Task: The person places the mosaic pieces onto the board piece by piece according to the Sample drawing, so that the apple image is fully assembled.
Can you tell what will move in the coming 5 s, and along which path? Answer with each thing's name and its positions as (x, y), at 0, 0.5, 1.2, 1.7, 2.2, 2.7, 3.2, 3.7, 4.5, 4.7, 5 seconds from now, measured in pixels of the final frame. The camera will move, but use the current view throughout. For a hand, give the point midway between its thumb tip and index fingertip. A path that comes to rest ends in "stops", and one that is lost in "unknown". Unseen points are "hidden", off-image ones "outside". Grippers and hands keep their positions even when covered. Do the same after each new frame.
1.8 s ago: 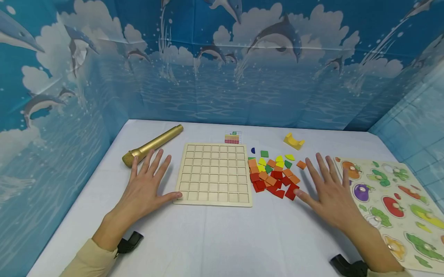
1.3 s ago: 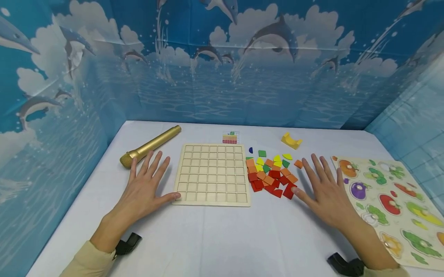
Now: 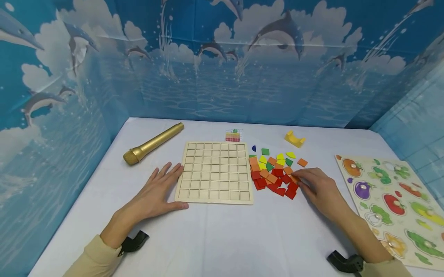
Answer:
orange square mosaic tile: (294, 178) (297, 181) (286, 173) (250, 165) (232, 166) stops
right hand: (301, 181) (304, 183) (292, 175) (255, 167) (238, 166) (240, 169) (256, 160) (264, 158) (258, 164) (256, 168) (255, 170)

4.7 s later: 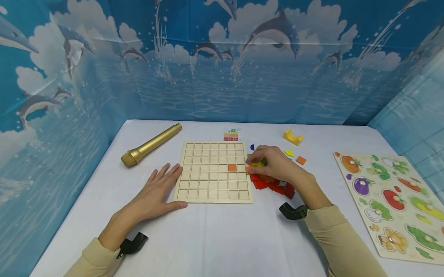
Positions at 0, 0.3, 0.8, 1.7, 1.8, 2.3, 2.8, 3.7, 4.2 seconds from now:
orange square mosaic tile: (250, 168) (250, 168) (248, 167) (232, 176) stops
orange square mosaic tile: (263, 173) (263, 173) (263, 173) (263, 173) (263, 173) (263, 173) (263, 172) (265, 169) (258, 162)
right hand: (254, 167) (254, 169) (252, 169) (237, 176) (241, 172) (264, 166) (268, 172) (271, 171) (264, 165)

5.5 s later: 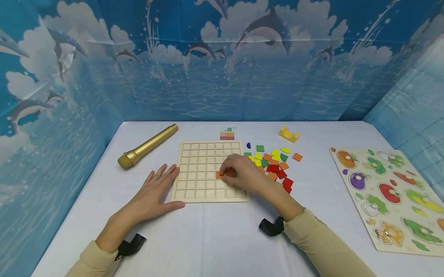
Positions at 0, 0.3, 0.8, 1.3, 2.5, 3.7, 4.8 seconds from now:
orange square mosaic tile: (267, 157) (267, 157) (267, 157) (267, 157) (222, 169) (219, 166) (219, 166)
right hand: (228, 177) (236, 169) (267, 155) (271, 157) (228, 171) (239, 165) (275, 178)

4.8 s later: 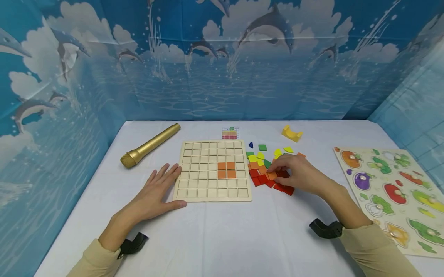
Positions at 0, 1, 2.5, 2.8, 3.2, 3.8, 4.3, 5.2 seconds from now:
orange square mosaic tile: (272, 175) (228, 165) (212, 166) stops
orange square mosaic tile: (253, 165) (253, 165) (253, 165) (253, 165) (253, 167) (254, 166) (228, 166) (213, 174)
right hand: (278, 178) (234, 166) (233, 163) (253, 163) (260, 167) (258, 166) (231, 168) (217, 176)

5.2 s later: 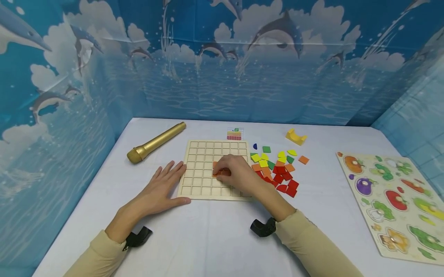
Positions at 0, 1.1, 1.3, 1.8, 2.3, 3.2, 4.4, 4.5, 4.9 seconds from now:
orange square mosaic tile: (256, 167) (257, 168) (257, 168) (259, 164) (235, 163) (209, 166) stops
right hand: (222, 175) (263, 169) (263, 168) (266, 167) (242, 163) (216, 167) (262, 151) (269, 150) (290, 150)

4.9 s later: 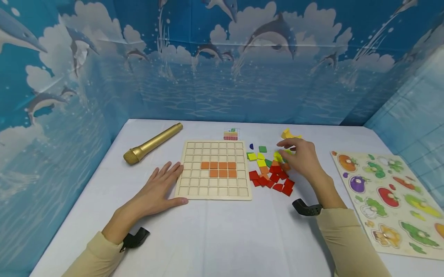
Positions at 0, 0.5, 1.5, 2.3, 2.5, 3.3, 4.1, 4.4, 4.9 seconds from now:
orange square mosaic tile: (299, 159) (299, 159) (280, 155) (229, 164) (216, 166) (205, 173) stops
right hand: (286, 149) (302, 156) (283, 153) (232, 165) (218, 167) (208, 175) (220, 168) (238, 162) (277, 158)

